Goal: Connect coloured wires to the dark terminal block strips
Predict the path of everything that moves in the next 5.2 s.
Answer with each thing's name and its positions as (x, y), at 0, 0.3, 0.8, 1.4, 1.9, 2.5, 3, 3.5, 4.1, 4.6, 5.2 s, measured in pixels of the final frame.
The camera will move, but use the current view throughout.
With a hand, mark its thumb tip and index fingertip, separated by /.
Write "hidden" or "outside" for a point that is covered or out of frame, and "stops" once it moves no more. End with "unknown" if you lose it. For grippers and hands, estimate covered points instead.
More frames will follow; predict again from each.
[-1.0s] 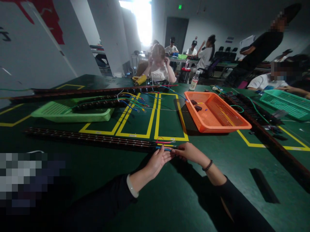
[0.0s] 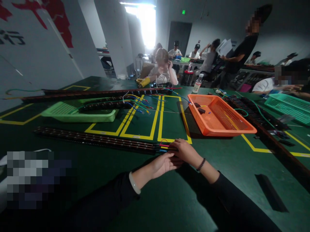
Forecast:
left hand: (174, 155)/(178, 155) (168, 146)/(172, 151) (168, 147)/(172, 149) (171, 148)/(177, 150) (169, 146)/(178, 153) (171, 148)/(176, 149) (169, 147)/(174, 150) (168, 147)/(174, 148) (170, 149)/(174, 154) (170, 150)/(175, 152) (168, 148)/(175, 148)
right hand: (170, 151)/(170, 147) (170, 151)/(171, 151) (171, 154)/(166, 148) (172, 148)/(174, 152) (170, 141)/(172, 143) (177, 152)/(182, 158) (175, 144)/(177, 148) (177, 150)/(182, 154) (176, 148)/(180, 154) (175, 144)/(176, 139) (168, 146)/(170, 146)

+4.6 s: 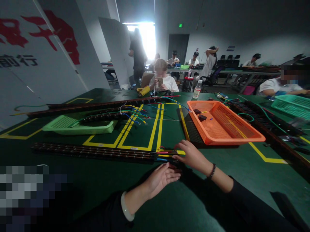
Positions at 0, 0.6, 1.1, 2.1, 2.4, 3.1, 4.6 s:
left hand: (169, 164)/(175, 166) (167, 161)/(174, 161) (166, 160)/(170, 160) (165, 158)/(173, 163) (165, 158)/(175, 165) (165, 159)/(175, 162) (171, 166)/(176, 174)
right hand: (174, 157)/(175, 151) (167, 159)/(169, 158) (168, 162)/(168, 163) (170, 155)/(174, 160) (168, 146)/(171, 152) (172, 163)/(180, 169) (174, 162)/(178, 166)

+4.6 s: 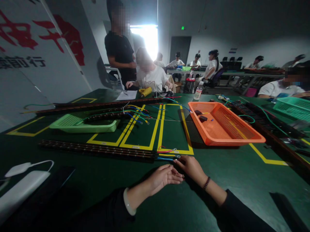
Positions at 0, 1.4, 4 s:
dark terminal strip with short red, yellow and blue wires: (100, 150) (111, 158) (228, 119)
left hand: (172, 164)/(177, 172) (106, 158)/(110, 155) (178, 145)/(184, 141)
right hand: (175, 161)/(179, 165) (167, 169)/(167, 161) (246, 159)/(251, 137)

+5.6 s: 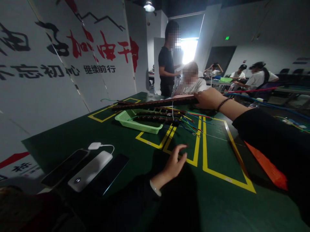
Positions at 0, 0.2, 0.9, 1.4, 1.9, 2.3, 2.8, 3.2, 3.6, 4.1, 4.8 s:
long dark terminal strip with green, red and blue wires: (157, 103) (158, 105) (149, 123) (146, 143) (145, 147) (151, 151) (156, 155) (151, 157) (154, 160) (155, 161) (153, 158)
left hand: (187, 154)/(188, 147) (160, 126)/(168, 123) (144, 122)/(149, 121) (144, 146)/(146, 148) (164, 181)/(174, 179) (224, 215)/(233, 224) (232, 200)/(247, 228) (222, 190)/(230, 199) (223, 193)/(228, 200) (223, 191)/(233, 203) (227, 195)/(234, 207)
right hand: (199, 99)/(204, 96) (190, 102)/(198, 99) (195, 131)/(193, 130) (189, 163)/(189, 160) (178, 181)/(180, 163) (225, 188)/(219, 180) (224, 199)/(221, 200) (222, 198)/(223, 200) (229, 206)/(230, 205) (237, 212)/(236, 211) (231, 185)/(231, 185)

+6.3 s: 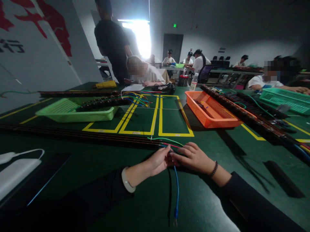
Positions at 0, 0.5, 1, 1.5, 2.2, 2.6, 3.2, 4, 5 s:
left hand: (170, 146)/(173, 152) (171, 144)/(176, 154) (176, 148)/(178, 164) (177, 149)/(178, 165) (177, 150)/(181, 162) (173, 146)/(182, 155) (172, 147)/(173, 150) (172, 145)/(178, 152) (172, 146)/(176, 151)
right hand: (180, 158)/(172, 154) (184, 164)/(178, 162) (185, 158)/(177, 154) (181, 146)/(176, 140) (173, 151)/(172, 150) (174, 148)/(176, 151) (174, 155)/(177, 155) (181, 140)/(183, 141) (182, 146)/(183, 147)

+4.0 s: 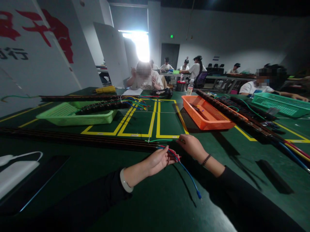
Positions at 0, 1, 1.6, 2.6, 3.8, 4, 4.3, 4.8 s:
long dark terminal strip with green, red and blue wires: (81, 139) (87, 136) (91, 131) (92, 129) (93, 129) stops
left hand: (169, 146)/(174, 152) (169, 147)/(172, 152) (169, 147)/(171, 150) (173, 150)/(172, 162) (172, 149)/(178, 156) (171, 148)/(178, 154) (167, 148)/(171, 149) (168, 144)/(172, 147)
right hand: (178, 141)/(180, 142) (178, 147)/(180, 148) (173, 153)/(177, 151) (185, 160)/(174, 156) (170, 151)/(174, 153) (171, 149)/(174, 152) (170, 151)/(169, 151) (169, 157)/(165, 147)

